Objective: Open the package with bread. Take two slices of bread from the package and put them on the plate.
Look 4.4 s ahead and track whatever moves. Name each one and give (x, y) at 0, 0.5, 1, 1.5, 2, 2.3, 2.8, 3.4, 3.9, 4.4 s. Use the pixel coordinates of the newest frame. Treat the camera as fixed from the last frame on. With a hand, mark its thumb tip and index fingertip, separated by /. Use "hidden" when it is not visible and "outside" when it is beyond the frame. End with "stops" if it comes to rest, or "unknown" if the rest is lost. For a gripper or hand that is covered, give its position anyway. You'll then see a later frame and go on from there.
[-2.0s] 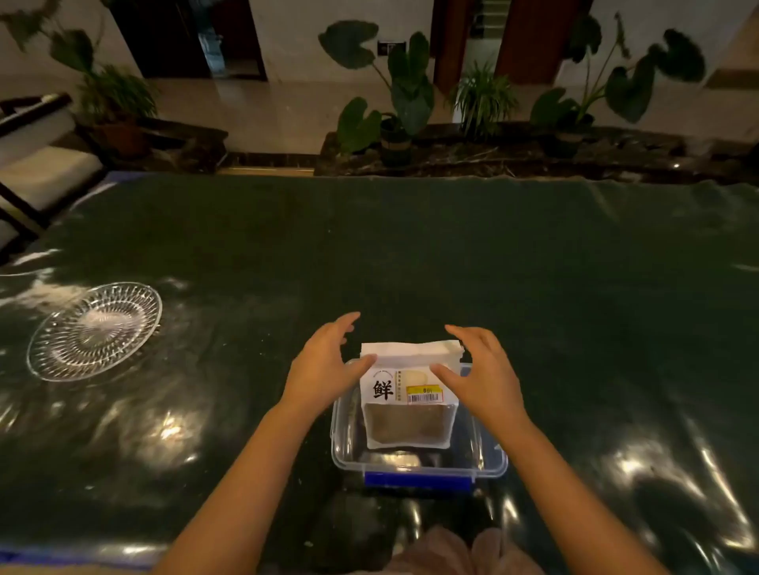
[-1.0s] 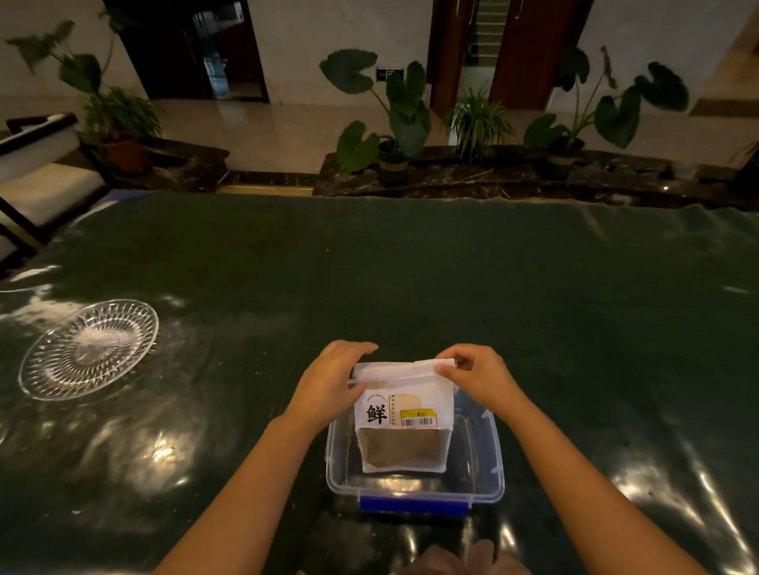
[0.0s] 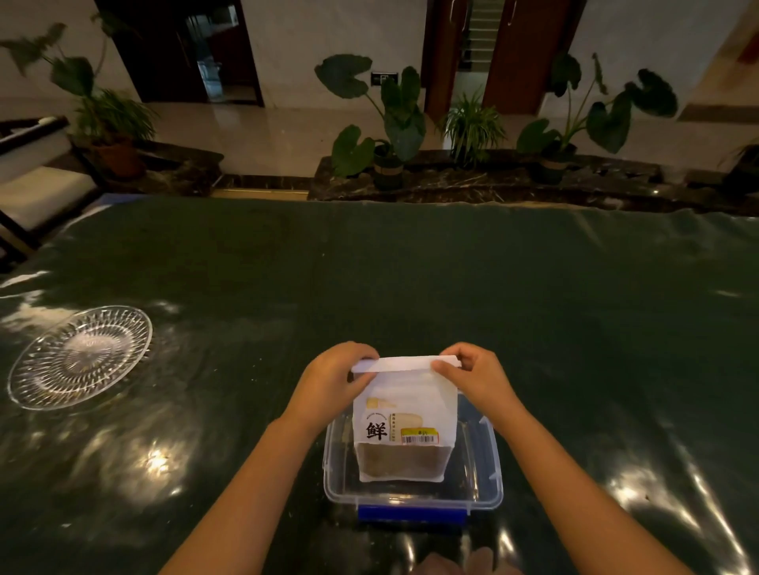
white paper bread bag: (404, 417) (406, 418) (408, 415) (405, 422) (406, 415) (408, 418) (411, 418) (412, 414) (411, 422) (407, 432)
left hand: (377, 372)/(379, 354) (380, 363)/(377, 336) (389, 399)/(397, 376) (378, 421)/(390, 408) (381, 470)/(386, 456) (384, 464)/(383, 460) (411, 370)/(374, 375) (357, 382)/(359, 394) (367, 406)/(369, 415) (365, 417)/(366, 420)
right hand: (431, 361)/(435, 361) (432, 358)/(430, 360) (431, 347)/(429, 350) (428, 351)/(424, 353) (422, 330)/(421, 315) (431, 419)/(427, 396) (428, 440)/(426, 383) (436, 436)/(445, 422) (395, 425)/(392, 406) (429, 431)/(426, 419)

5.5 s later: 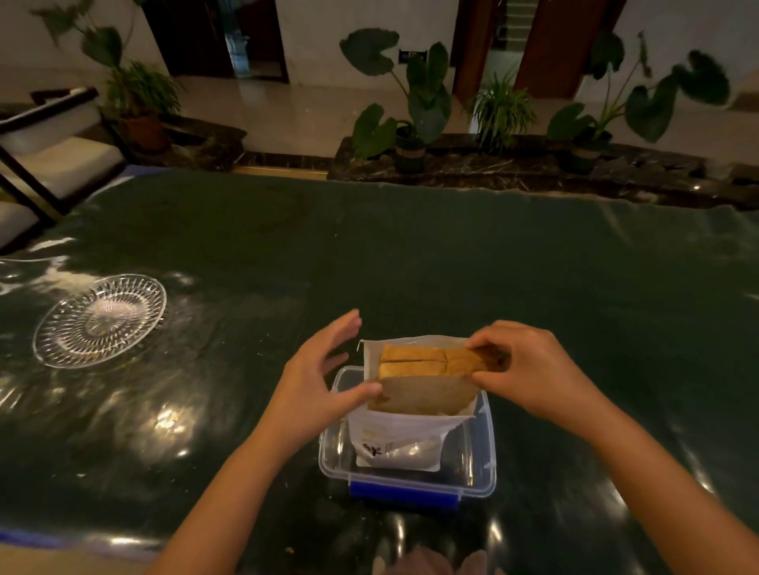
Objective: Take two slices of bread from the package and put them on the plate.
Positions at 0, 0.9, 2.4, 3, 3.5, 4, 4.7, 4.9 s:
pair of bread slices: (429, 377) (335, 248) outside (85, 268) (98, 272) (87, 275) (112, 290) (112, 290)
left hand: (388, 392)/(371, 310) (327, 276)/(323, 246) outside (101, 280)/(111, 271) (108, 281)/(114, 273) (92, 286)/(98, 276) (104, 297)/(110, 289) (99, 295)/(105, 284)
right hand: (469, 375)/(455, 354) (391, 264)/(389, 229) (58, 242)/(71, 230) (138, 275)/(151, 271) (143, 278)/(150, 280) (126, 288)/(132, 280) (139, 298)/(144, 293) (136, 298)/(143, 294)

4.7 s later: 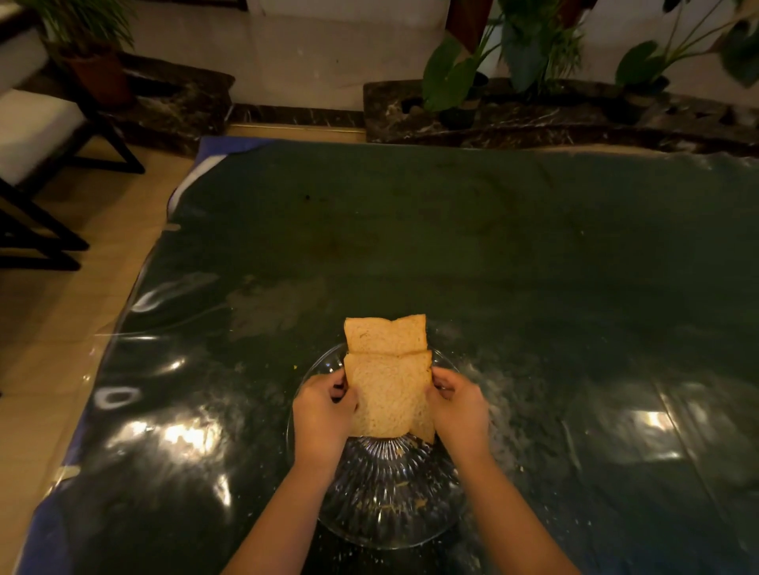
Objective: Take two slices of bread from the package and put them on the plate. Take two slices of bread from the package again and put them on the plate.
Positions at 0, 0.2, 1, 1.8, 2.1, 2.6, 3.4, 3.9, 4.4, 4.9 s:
left hand: (356, 386)/(354, 369) (354, 385)/(341, 361) outside outside outside outside outside outside outside outside
right hand: (427, 382)/(421, 369) (431, 385)/(426, 372) outside outside outside outside outside outside outside outside

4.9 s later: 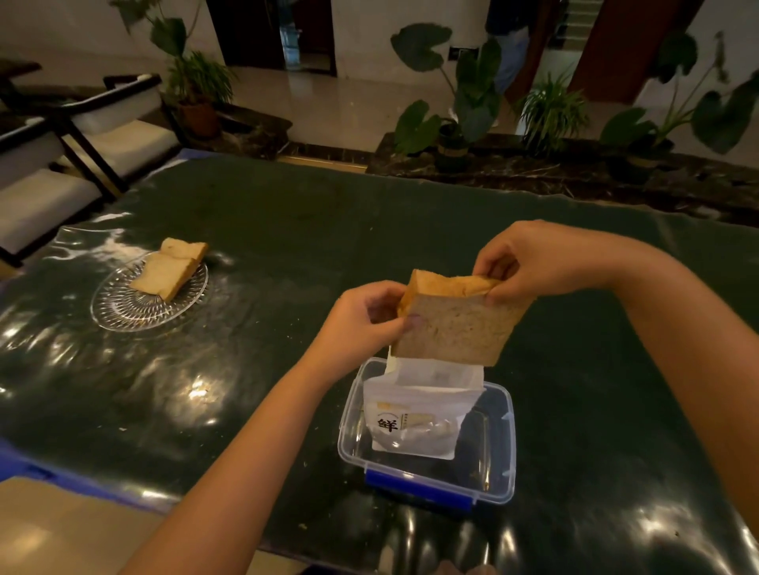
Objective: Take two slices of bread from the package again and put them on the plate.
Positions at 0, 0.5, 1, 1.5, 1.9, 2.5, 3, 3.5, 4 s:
pair of bread slices: (457, 318) (452, 291) (372, 286) (117, 305) (43, 304) (109, 279) (145, 284) (149, 286) (135, 286)
left hand: (419, 317)/(425, 296) (410, 285)/(416, 274) (328, 282)/(331, 270) (78, 304)/(72, 293) (9, 297)/(0, 294) (84, 271)/(95, 271) (125, 275)/(137, 264) (130, 279)/(137, 268) (115, 278)/(123, 270)
right hand: (480, 299)/(472, 292) (490, 308)/(480, 269) (406, 291)/(404, 261) (157, 309)/(159, 280) (79, 308)/(87, 286) (125, 284)/(131, 268) (156, 287)/(175, 281) (162, 287)/(173, 282) (149, 290)/(157, 286)

